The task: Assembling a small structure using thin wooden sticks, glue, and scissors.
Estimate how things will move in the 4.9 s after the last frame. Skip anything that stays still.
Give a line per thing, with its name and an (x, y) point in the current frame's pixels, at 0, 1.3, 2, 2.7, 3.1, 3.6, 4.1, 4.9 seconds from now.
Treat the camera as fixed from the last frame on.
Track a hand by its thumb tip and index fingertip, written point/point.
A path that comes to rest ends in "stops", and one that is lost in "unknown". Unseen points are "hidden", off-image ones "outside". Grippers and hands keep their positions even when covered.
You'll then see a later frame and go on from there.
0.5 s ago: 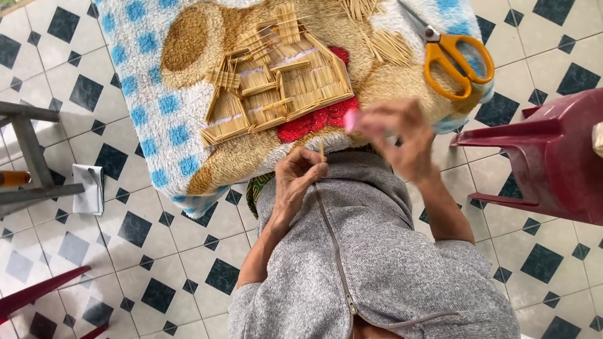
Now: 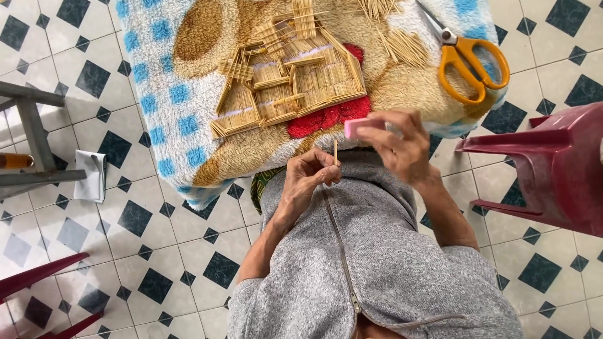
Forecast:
small pink block: (361, 128) (351, 141) (382, 101) (404, 88) (404, 88) (341, 151) (344, 147) (396, 88)
left hand: (340, 167)/(335, 168) (338, 165)/(330, 166) (335, 161)/(335, 163) (335, 159)/(334, 157) (337, 155)/(334, 158) (340, 160)/(332, 159) (339, 162)/(338, 160) (346, 158)/(343, 160)
right hand: (351, 142)/(346, 140) (356, 143)/(350, 141) (381, 113)/(381, 107) (345, 157)/(343, 157) (387, 106)/(390, 105) (345, 152)/(343, 148) (349, 144)/(345, 142) (431, 88)/(427, 80)

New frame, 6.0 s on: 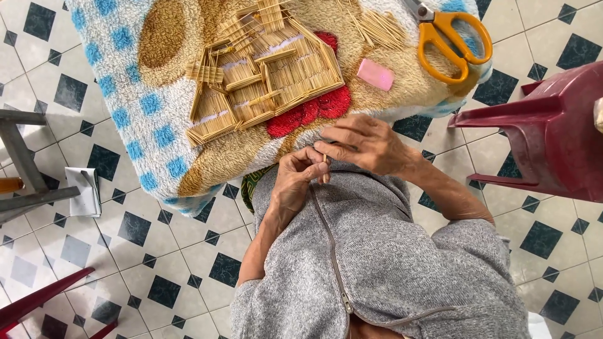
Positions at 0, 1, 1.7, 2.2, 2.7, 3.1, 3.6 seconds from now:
small pink block: (375, 74) (375, 74) (339, 138) (340, 118) (329, 133) (362, 83) (375, 67)
thin wooden stick: (325, 167) (318, 151) (318, 150) (321, 146) (314, 157) (315, 154) (314, 143)
left hand: (329, 164)/(324, 166) (324, 154)/(322, 154) (324, 160)/(317, 156) (323, 161)/(321, 156) (316, 169)/(312, 165) (312, 165)/(315, 163) (309, 151)/(311, 151)
right hand: (329, 144)/(318, 146) (321, 161)/(322, 163) (345, 142)/(343, 141) (331, 135)/(328, 137) (330, 146)/(329, 147) (364, 99)/(366, 89) (377, 83)/(379, 68)

